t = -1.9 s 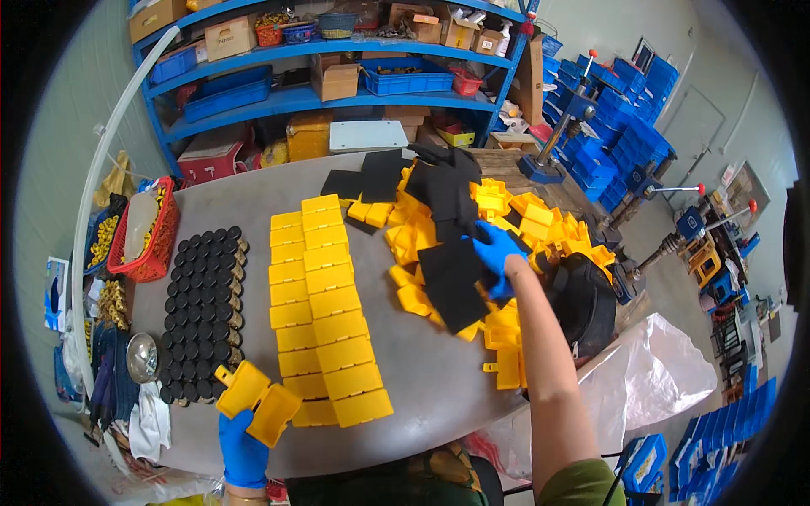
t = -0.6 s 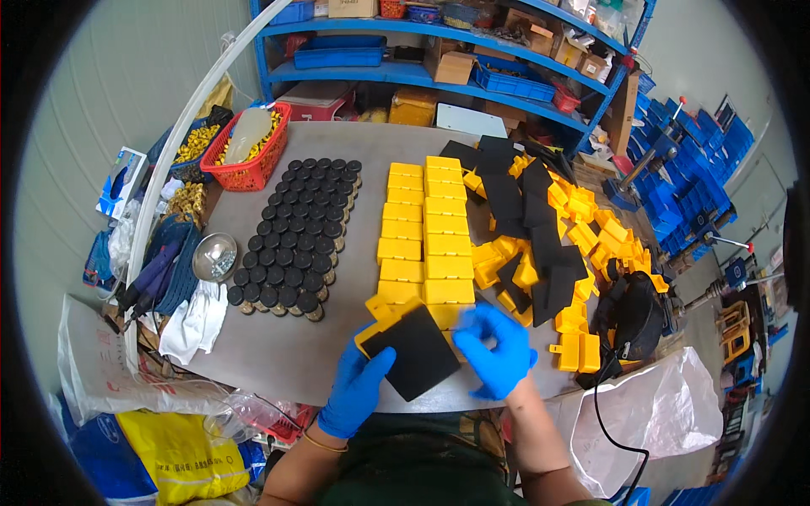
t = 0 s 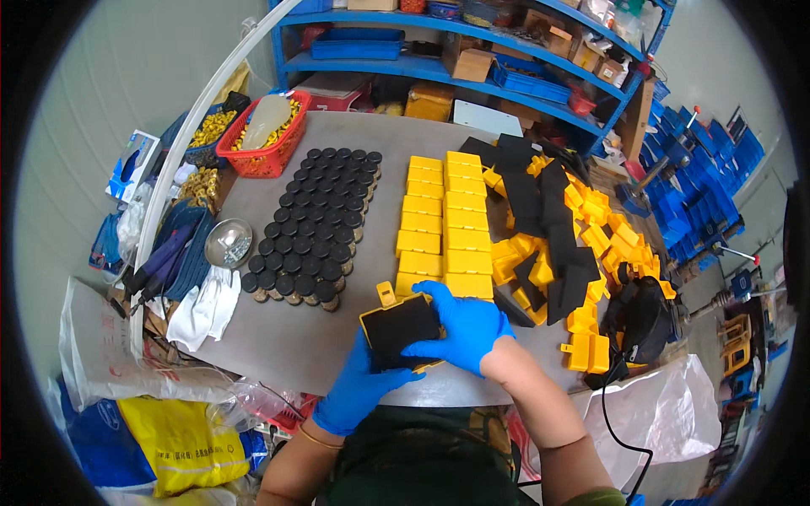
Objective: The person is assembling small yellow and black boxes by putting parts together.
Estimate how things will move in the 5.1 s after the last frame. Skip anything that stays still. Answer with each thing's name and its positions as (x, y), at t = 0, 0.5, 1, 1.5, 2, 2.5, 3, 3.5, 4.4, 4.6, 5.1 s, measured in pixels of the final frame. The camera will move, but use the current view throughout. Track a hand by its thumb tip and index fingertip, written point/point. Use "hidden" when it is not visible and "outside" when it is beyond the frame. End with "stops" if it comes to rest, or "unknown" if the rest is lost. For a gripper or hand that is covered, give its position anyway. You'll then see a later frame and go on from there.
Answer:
yellow hinged plastic box: (400, 331) (341, 369) (366, 348) (392, 355) (409, 390) (390, 354) (420, 156) (430, 155) stops
black foam sheet: (401, 333) (346, 369) (365, 338) (389, 350) hidden hidden hidden hidden hidden hidden hidden
black foam sheet: hidden hidden hidden hidden hidden hidden hidden hidden (519, 284) (525, 277) (444, 344)
brass fitting with black caps: (327, 295) (327, 293) (365, 353) (397, 371) hidden hidden hidden hidden hidden hidden hidden
left hand: (406, 368)/(395, 319) (326, 374)/(332, 353) (352, 347)/(362, 329) (386, 374)/(388, 329) (394, 369)/(424, 378) (409, 359)/(413, 344) (378, 292)/(374, 261) (372, 314)/(379, 298) (406, 308)/(424, 296) (405, 313)/(425, 302) (434, 344)/(437, 317)
right hand: (414, 352)/(421, 292) (332, 306)/(333, 279) (397, 362)/(381, 326) (423, 374)/(402, 321) (442, 399)/(412, 361) (408, 365)/(392, 327) (423, 165)/(432, 148) (469, 182)/(473, 180) (521, 298)/(533, 281) (529, 294)/(536, 286) (463, 328)/(473, 311)

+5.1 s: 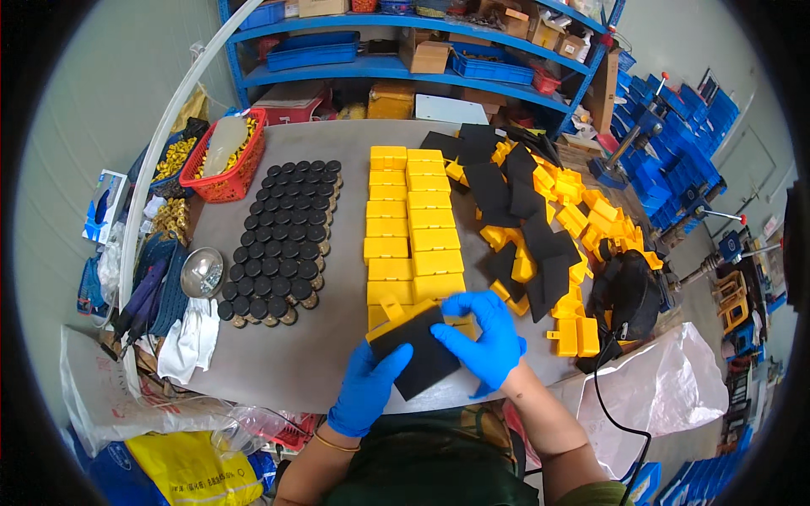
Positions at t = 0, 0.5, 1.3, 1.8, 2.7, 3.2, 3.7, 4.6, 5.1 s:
yellow hinged plastic box: (402, 321) (397, 336) (330, 357) (360, 355) (381, 375) (365, 318) (372, 182) (389, 170) (389, 170)
yellow hinged plastic box: (576, 336) (576, 336) (576, 336) (576, 336) (576, 336) hidden hidden (572, 329) (435, 339)
black foam sheet: (418, 350) (399, 339) (332, 357) (358, 346) hidden hidden hidden hidden hidden
black foam sheet: hidden hidden hidden hidden hidden hidden hidden (554, 281) (554, 261)
brass fitting with black caps: (304, 292) (304, 292) (328, 307) (371, 376) hidden hidden hidden hidden hidden
left hand: (407, 352)/(408, 324) (394, 353)/(392, 321) (308, 353)/(324, 339) (353, 372)/(358, 337) (383, 370)/(399, 362) (388, 327)/(383, 312) (353, 252)/(338, 214) (397, 331)/(401, 306) (428, 345)/(422, 316)
right hand: (435, 333)/(443, 313) (410, 353)/(401, 295) (344, 315)/(345, 286) (389, 369)/(371, 306) (397, 389)/(363, 350) (372, 339)/(358, 308) (378, 200)/(379, 171) (560, 357)/(587, 309) (553, 286)/(566, 266)

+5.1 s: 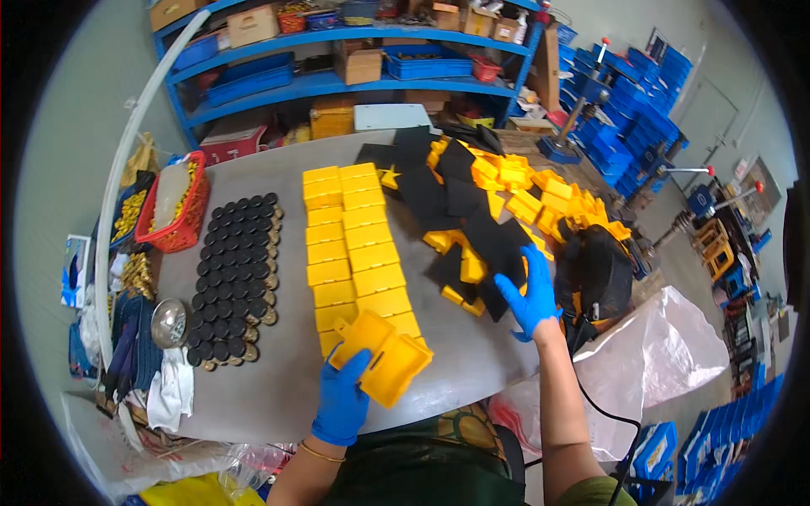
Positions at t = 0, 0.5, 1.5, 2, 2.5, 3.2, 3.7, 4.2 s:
yellow hinged plastic box: (382, 358) (337, 357) (326, 368) (298, 407) (298, 379) (327, 405) (328, 389) (319, 358)
black foam sheet: (505, 253) (378, 347) (350, 362) (317, 402) (314, 361) hidden hidden hidden
brass fitting with black caps: (261, 311) (261, 311) (261, 311) (265, 307) (313, 391) hidden hidden hidden
left hand: (377, 365)/(370, 336) (332, 356)/(350, 333) (347, 391)/(335, 356) (286, 408)/(296, 390) (288, 392)/(294, 358) (310, 404)/(337, 382) (335, 388)/(348, 384) (337, 364)/(341, 358)
right hand: (502, 282)/(515, 258) (414, 387)/(385, 378) (345, 387)/(331, 334) (265, 321)/(264, 297) (341, 385)/(314, 349) (368, 410)/(333, 371) (347, 402)/(318, 370) (331, 370)/(314, 342)

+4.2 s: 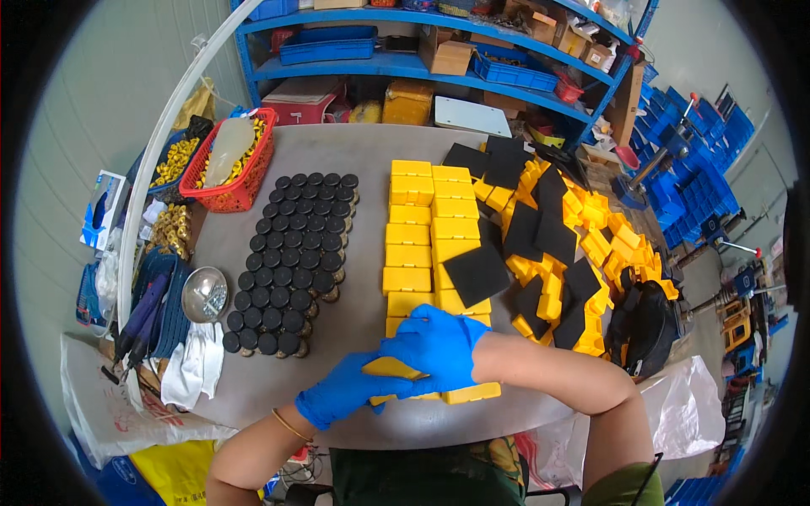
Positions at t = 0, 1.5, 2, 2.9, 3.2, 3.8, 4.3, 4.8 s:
yellow hinged plastic box: (394, 377) (411, 207) stops
yellow hinged plastic box: hidden (495, 362) (413, 368) (407, 377) (347, 389) (358, 379) (392, 406) (403, 431)
black foam sheet: (477, 275) (477, 275) (474, 329) (407, 371) (350, 382) (353, 360) hidden hidden
brass fitting with black caps: (304, 302) (304, 302) (304, 302) (304, 302) (327, 287) (369, 383) (392, 394) hidden
left hand: (410, 385)/(409, 375) (454, 365)/(474, 345) (371, 359)/(400, 340) (410, 397)/(408, 361) (334, 400)/(338, 369) (345, 385)/(351, 352) (370, 403)/(383, 373) (399, 412)/(413, 403)
right hand: (401, 390)/(384, 355) (517, 365)/(520, 314) (495, 332)/(494, 330) (416, 387)/(406, 322) (331, 298)/(332, 264) (399, 387)/(382, 359) (413, 418)/(394, 368) (424, 437)/(391, 399)

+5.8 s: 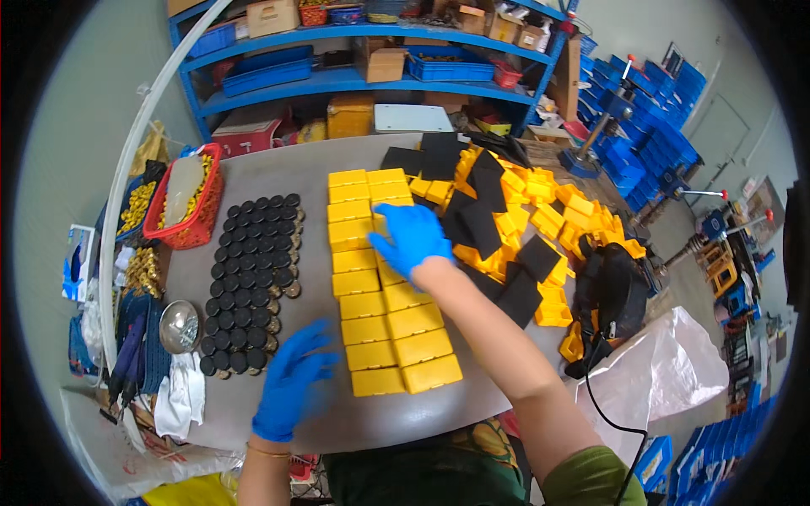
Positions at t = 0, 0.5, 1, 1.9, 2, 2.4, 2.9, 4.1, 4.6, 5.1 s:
yellow hinged plastic box: hidden (486, 244) (418, 352) (376, 361) (375, 371) (356, 365) (358, 387) (337, 366) (315, 383) (341, 375)
black foam sheet: hidden (478, 289) (474, 297) (399, 316) (391, 324) (381, 350) (394, 394) (343, 360) (322, 376) (339, 357)
brass fitting with black caps: (287, 281) (287, 281) (287, 281) (287, 281) (287, 281) (287, 281) (287, 281) (287, 281) (300, 285) (346, 387)
left hand: (322, 357)/(321, 327) (393, 371)/(402, 351) (411, 374)/(410, 338) (393, 378)/(376, 337) (399, 380)/(369, 340) (375, 385)/(347, 346) (377, 399)/(362, 366) (360, 393)/(332, 355) (303, 385)/(309, 366) (319, 376)/(334, 349)
right hand: (384, 239)/(393, 215) (503, 255)/(502, 250) (472, 316)/(466, 296) (424, 361)/(410, 334) (413, 370)/(399, 344) (406, 398)/(387, 381) (380, 383)/(372, 350) (350, 371)/(329, 314) (298, 296)/(302, 271) (382, 387)/(358, 357)

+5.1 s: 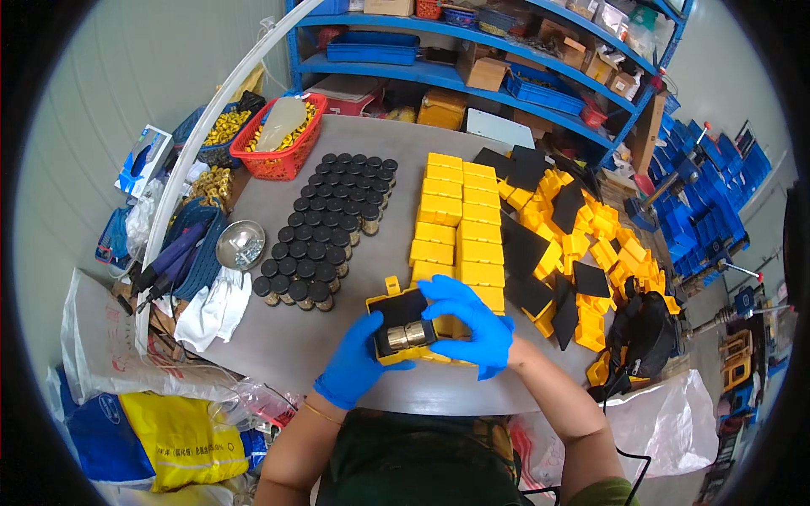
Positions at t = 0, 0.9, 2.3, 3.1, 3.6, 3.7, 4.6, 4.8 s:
yellow hinged plastic box: (402, 325) (425, 375) (439, 227) stops
yellow hinged plastic box: hidden hidden (544, 245) (420, 296) (437, 304) (446, 305) (418, 318) (393, 322)
black foam sheet: hidden hidden (517, 302) (516, 288) (450, 340) (452, 338) (419, 320) (395, 324)
left hand: (382, 320)/(398, 302) (418, 352)/(437, 357) (376, 306)/(379, 277) (415, 295)/(426, 280) (435, 321)/(445, 300) (438, 328)/(444, 303) (418, 343)/(412, 302) (386, 331)/(387, 306)
right hand: (435, 347)/(425, 311) (449, 389)/(421, 351) (545, 274)/(551, 229) (525, 275)/(527, 252) (491, 344)/(462, 323) (483, 339)/(475, 288) (429, 304)/(426, 284) (398, 268)/(394, 259)

